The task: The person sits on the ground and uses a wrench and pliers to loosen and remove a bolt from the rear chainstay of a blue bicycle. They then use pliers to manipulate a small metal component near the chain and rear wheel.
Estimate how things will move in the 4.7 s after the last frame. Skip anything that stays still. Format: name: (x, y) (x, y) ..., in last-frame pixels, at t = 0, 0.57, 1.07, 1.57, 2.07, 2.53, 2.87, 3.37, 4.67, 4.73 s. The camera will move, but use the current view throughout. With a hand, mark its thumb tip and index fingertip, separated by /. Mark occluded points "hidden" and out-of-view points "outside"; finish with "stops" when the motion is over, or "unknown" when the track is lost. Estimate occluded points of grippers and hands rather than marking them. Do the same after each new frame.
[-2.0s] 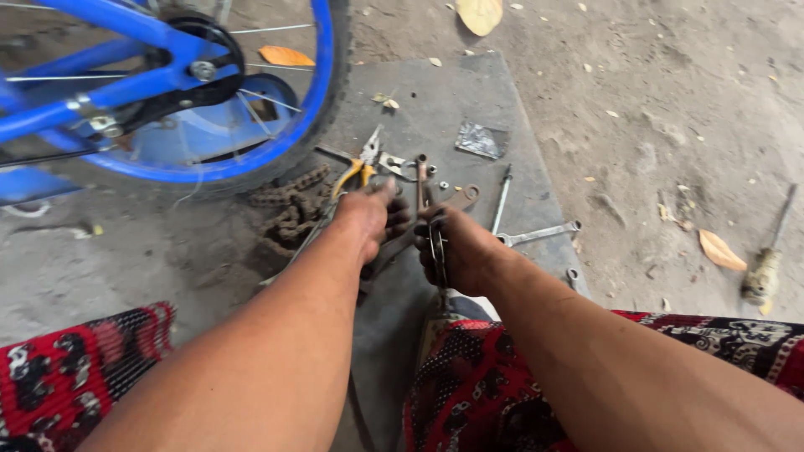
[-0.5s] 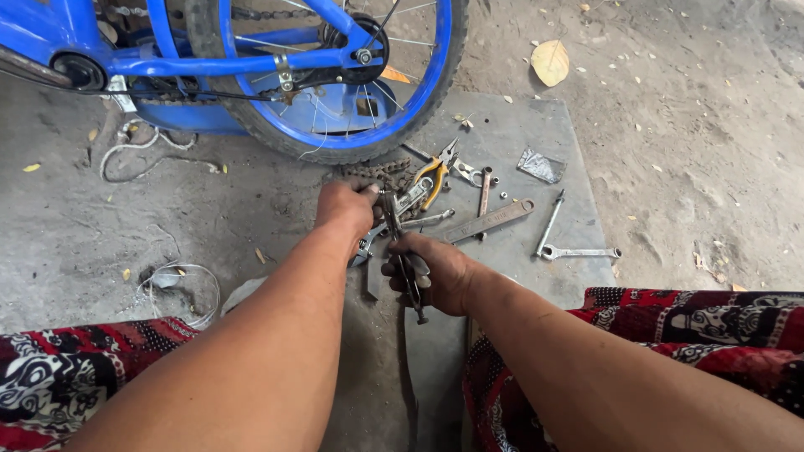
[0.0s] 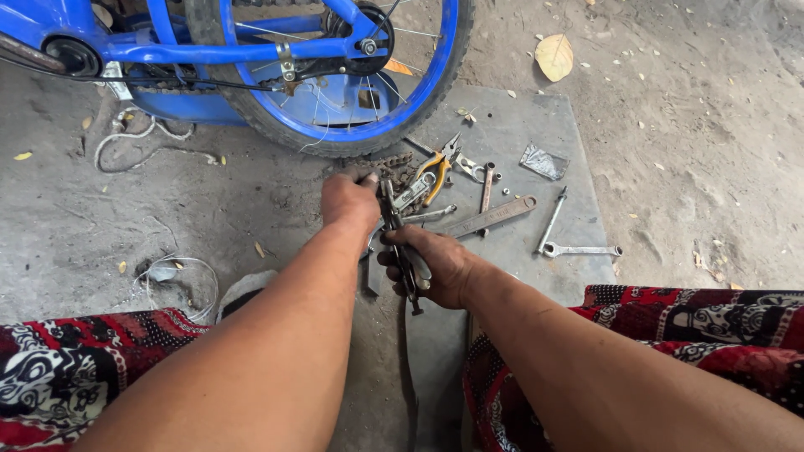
dark metal locking pliers: (398, 244) (398, 236) (401, 236) (402, 234) (395, 240) (438, 196) (436, 204) (436, 205) (378, 249) (379, 249)
small metal bolt with nut: (374, 183) (377, 176) (377, 177) (378, 176) hidden hidden hidden hidden (352, 196) (354, 196)
left hand: (376, 175)/(376, 176) (373, 170)/(370, 169) (376, 172)/(376, 171) (376, 170)/(377, 174) (375, 157)/(366, 166) (378, 210)/(384, 225) (397, 232)/(408, 264) (415, 251)/(397, 247) (344, 185)/(339, 174) (346, 185)/(340, 172)
right hand: (391, 233)/(385, 241) (390, 228)/(387, 236) (393, 231)/(386, 242) (394, 230)/(390, 245) (394, 237)/(383, 248) (451, 187)/(434, 191) (443, 194)/(421, 201) (451, 192)/(431, 197) (372, 250)/(374, 269) (371, 250)/(375, 269)

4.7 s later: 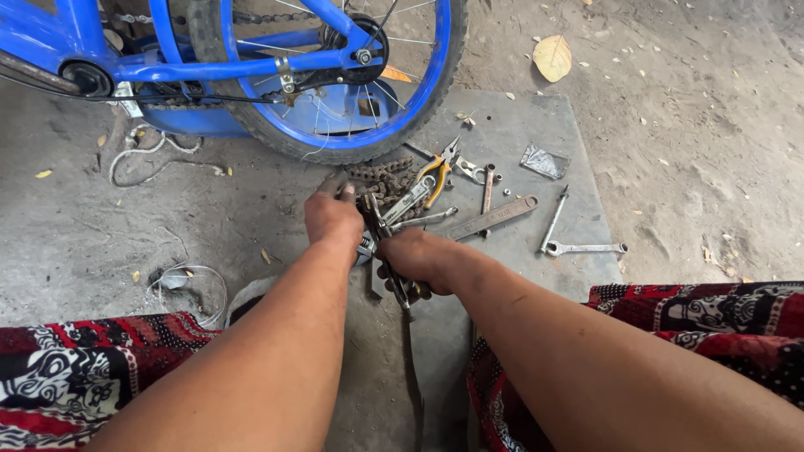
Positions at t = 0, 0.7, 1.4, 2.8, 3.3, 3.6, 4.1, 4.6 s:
dark metal locking pliers: (384, 249) (386, 247) (396, 243) (400, 240) (390, 228) (401, 222) (400, 248) (415, 224)
small metal bolt with nut: (358, 198) (363, 192) hidden hidden hidden hidden hidden (365, 155)
left hand: (351, 188)/(344, 176) (357, 186)/(351, 175) (362, 184)/(361, 175) (350, 208)/(353, 214) (354, 208)/(358, 218) (363, 195)/(366, 209) (347, 195)/(349, 215) (346, 134)/(358, 156)
right hand: (376, 249)/(381, 268) (377, 246)/(379, 267) (391, 241)/(384, 256) (386, 223)/(391, 241) (384, 245)/(385, 245) (386, 231)/(378, 248) (383, 248)/(376, 260) (398, 234)/(390, 234)

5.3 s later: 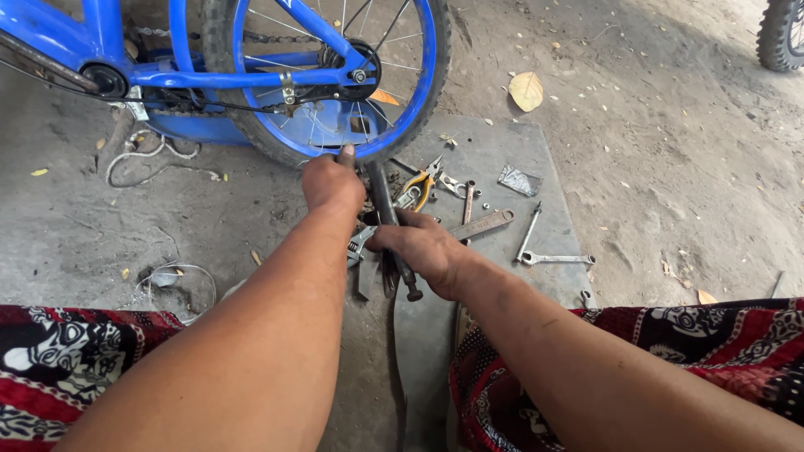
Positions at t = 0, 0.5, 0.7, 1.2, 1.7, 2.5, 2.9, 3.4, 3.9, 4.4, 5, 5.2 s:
dark metal locking pliers: (391, 227) (390, 230) (392, 231) (391, 231) (392, 230) (398, 227) (400, 225) (401, 258) (365, 267) (381, 262) (360, 274) (362, 265)
small silver ring wrench: (416, 216) (416, 216) (416, 216) (416, 216) (416, 216) (416, 216) (416, 216) (416, 216) (416, 216) (400, 231) stops
small metal bolt with nut: hidden hidden hidden hidden hidden hidden hidden hidden (352, 208) (376, 206) (362, 212) (357, 204)
left hand: (348, 146)/(343, 164) (357, 146)/(348, 166) (355, 145)/(343, 165) (357, 143)/(347, 163) (360, 146)/(346, 163) (359, 145)/(338, 157) (361, 141)/(354, 159) (399, 199)/(409, 223) (371, 224)/(376, 237) (376, 214)/(396, 229) (373, 221)/(370, 229) (363, 214)/(361, 210)
right hand: (372, 237)/(369, 236) (372, 242)/(371, 239) (374, 245)/(373, 242) (374, 245)/(376, 244) (382, 241)/(384, 238) (384, 232)/(392, 236) (382, 225)/(391, 235) (412, 209)/(387, 244) (414, 239)/(412, 248) (413, 233)/(412, 239) (414, 246)/(425, 237) (406, 255)/(415, 247)

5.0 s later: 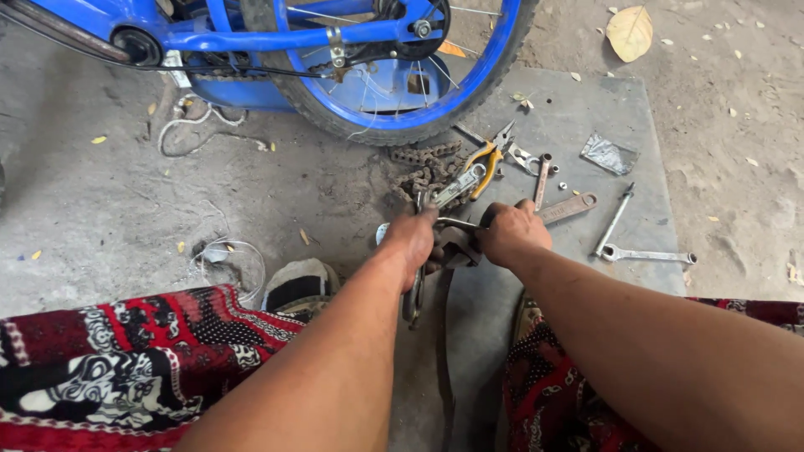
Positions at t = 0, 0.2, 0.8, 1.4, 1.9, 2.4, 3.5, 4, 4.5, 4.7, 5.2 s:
dark metal locking pliers: (416, 261) (418, 252) (422, 239) (425, 240) (417, 240) (415, 244) (420, 229) (423, 227) (415, 235) (414, 241) (422, 241)
small silver ring wrench: (467, 226) (464, 230) (477, 219) (486, 183) (482, 183) (474, 219) (464, 186) (450, 188) (475, 183) (489, 187) (487, 189)
small metal bolt with nut: (421, 192) (415, 182) (437, 160) (448, 156) (428, 159) (411, 164) (432, 145) (440, 139) (442, 146) (452, 160) (461, 161)
left hand: (433, 203)/(428, 211) (422, 196)/(419, 189) (422, 169)/(439, 189) (434, 162)/(433, 175) (413, 164)/(435, 183) (396, 174)/(418, 192) (420, 151)/(434, 152) (431, 148)/(436, 136) (423, 157)/(431, 153) (436, 166)/(432, 167) (445, 164)/(455, 178)
right hand: (477, 232)/(489, 221) (468, 243)/(478, 232) (474, 189)/(478, 191) (493, 182)/(485, 174) (475, 187)/(473, 169) (477, 203)/(469, 208) (470, 179)/(450, 198) (456, 186)/(439, 213) (477, 187)/(466, 203) (494, 189)/(501, 201) (485, 179)/(489, 179)

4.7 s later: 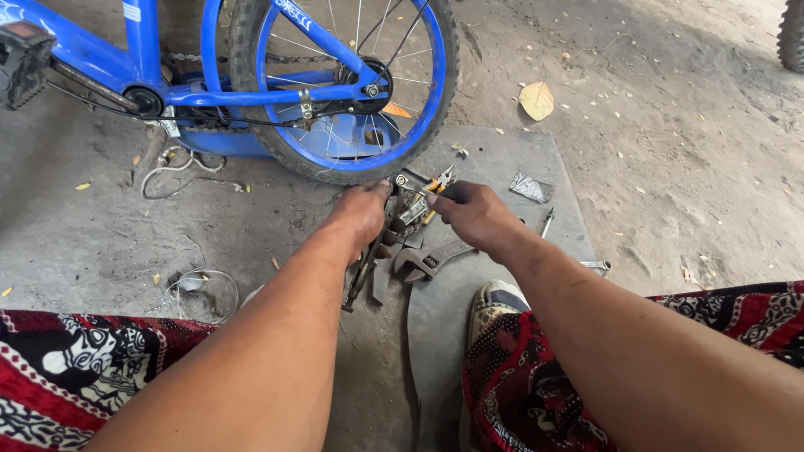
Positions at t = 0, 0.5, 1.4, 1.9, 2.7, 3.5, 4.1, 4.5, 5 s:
dark metal locking pliers: (373, 247) (380, 246) (387, 209) (370, 251) (371, 251) (395, 234) (373, 257) (371, 252) (384, 254)
small silver ring wrench: (428, 197) (427, 199) (428, 211) (422, 207) (436, 207) (410, 226) (432, 208) (430, 206) (396, 218)
small metal bolt with nut: (400, 180) (407, 180) (394, 184) (387, 185) (409, 201) (409, 179) (409, 200) (408, 194) (387, 181)
left hand: (387, 183)/(385, 188) (394, 182)/(404, 196) (396, 195)/(391, 170) (372, 191)/(375, 200) (393, 202)/(402, 233) (398, 185)/(404, 174) (387, 202)/(387, 217) (389, 198)/(402, 223) (380, 182)/(395, 197)
right hand: (432, 197)/(440, 210) (423, 189)/(430, 193) (418, 193)/(420, 191) (418, 196)/(420, 205) (428, 199)/(429, 210) (416, 190)/(408, 199) (422, 197)/(427, 202) (421, 194)/(420, 206) (393, 181)/(389, 200)

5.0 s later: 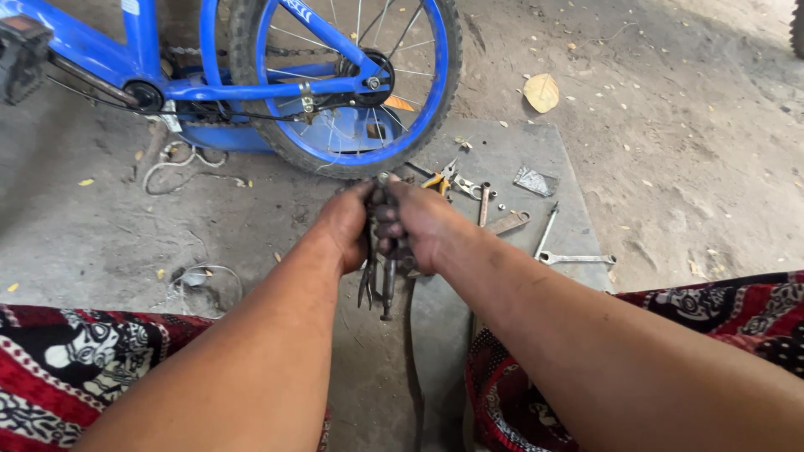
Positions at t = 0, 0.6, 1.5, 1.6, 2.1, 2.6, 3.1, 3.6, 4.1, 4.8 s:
dark metal locking pliers: (379, 251) (378, 225) (368, 242) (369, 240) (397, 225) (373, 234) (366, 244) (372, 246) (388, 240) (363, 246)
small silver ring wrench: (391, 215) (419, 208) (437, 203) (436, 202) (408, 210) (430, 194) (432, 204) (428, 201) (421, 196) (431, 207)
small metal bolt with nut: (382, 177) (399, 183) (412, 198) (411, 197) (405, 164) (394, 169) (406, 203) (407, 185) (399, 174) (403, 208)
left hand: (375, 178)/(390, 193) (392, 197)/(391, 181) (394, 214)/(406, 209) (395, 212)/(404, 201) (397, 171)/(394, 160) (380, 177)/(381, 181) (387, 205)/(394, 226) (389, 195)/(405, 194) (389, 178)/(399, 177) (386, 210)/(394, 211)
right hand: (388, 177)/(383, 197) (416, 172)/(404, 180) (426, 199)/(427, 203) (427, 195)/(426, 202) (416, 178)/(396, 185) (422, 181)/(432, 185) (421, 202)/(430, 203) (420, 189)/(414, 208) (422, 184)/(408, 198) (416, 207)/(421, 206)

